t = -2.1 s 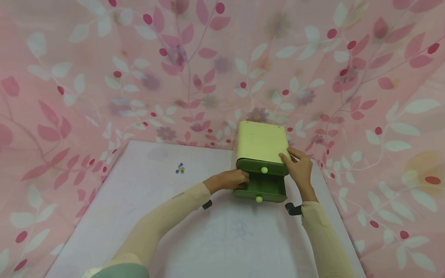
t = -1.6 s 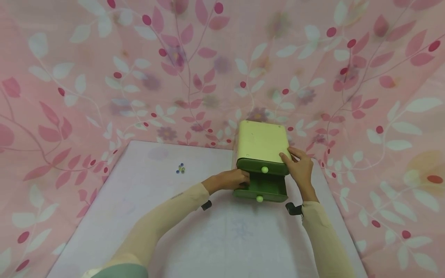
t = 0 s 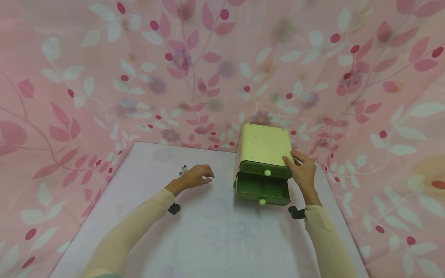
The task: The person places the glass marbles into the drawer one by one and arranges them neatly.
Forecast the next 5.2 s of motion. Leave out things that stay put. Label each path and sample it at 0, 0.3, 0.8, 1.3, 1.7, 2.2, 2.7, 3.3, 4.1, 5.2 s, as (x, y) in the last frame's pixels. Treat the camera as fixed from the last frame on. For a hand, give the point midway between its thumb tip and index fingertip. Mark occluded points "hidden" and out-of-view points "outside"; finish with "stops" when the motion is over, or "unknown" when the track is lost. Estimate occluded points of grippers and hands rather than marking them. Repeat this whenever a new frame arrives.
left hand: (211, 180) (197, 179) (180, 175) (178, 175) (178, 175) (178, 175) (178, 173) (178, 173) (178, 174) (188, 170)

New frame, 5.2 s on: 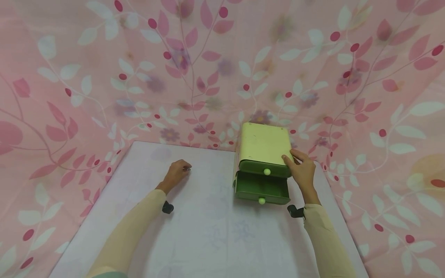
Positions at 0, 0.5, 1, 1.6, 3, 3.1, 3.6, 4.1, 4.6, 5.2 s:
blue glass marble: (187, 169) (194, 168) (202, 168) (211, 171) (229, 174) (230, 174) (236, 177) hidden hidden hidden
left hand: (187, 170) (194, 169) (202, 169) (212, 172) (228, 176) (230, 177) (236, 179) (240, 183) (245, 187) (248, 189)

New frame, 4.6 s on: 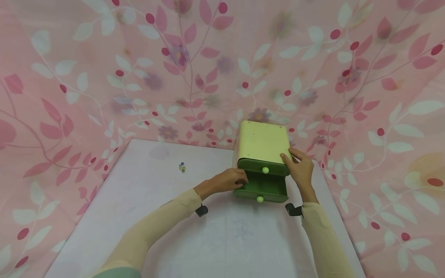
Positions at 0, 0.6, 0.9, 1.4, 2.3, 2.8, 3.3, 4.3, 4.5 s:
left hand: (244, 186) (246, 187) (247, 188) (246, 189) (247, 190) (247, 190) (247, 188) (223, 181) (215, 179)

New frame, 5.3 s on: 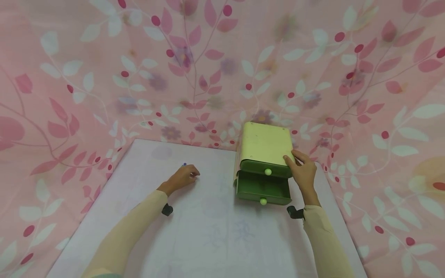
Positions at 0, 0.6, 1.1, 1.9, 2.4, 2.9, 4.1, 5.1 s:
dark green glass marble: hidden hidden hidden (185, 173) (184, 173) (184, 172) (185, 172) (196, 171)
left hand: (196, 177) (187, 173) (185, 172) (185, 174) (185, 174) (184, 174) (185, 174) (197, 172)

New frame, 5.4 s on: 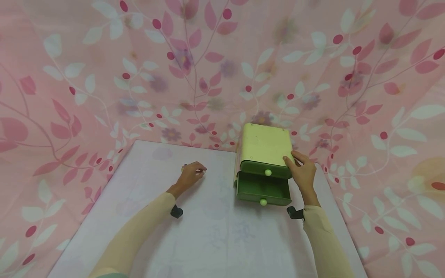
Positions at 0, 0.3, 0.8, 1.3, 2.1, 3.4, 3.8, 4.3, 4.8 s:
dark green glass marble: (203, 171) (208, 171) (216, 172) (223, 173) (230, 174) hidden hidden hidden hidden
left hand: (203, 172) (208, 172) (216, 172) (223, 174) (230, 176) (246, 184) (249, 185) (251, 186) (253, 188)

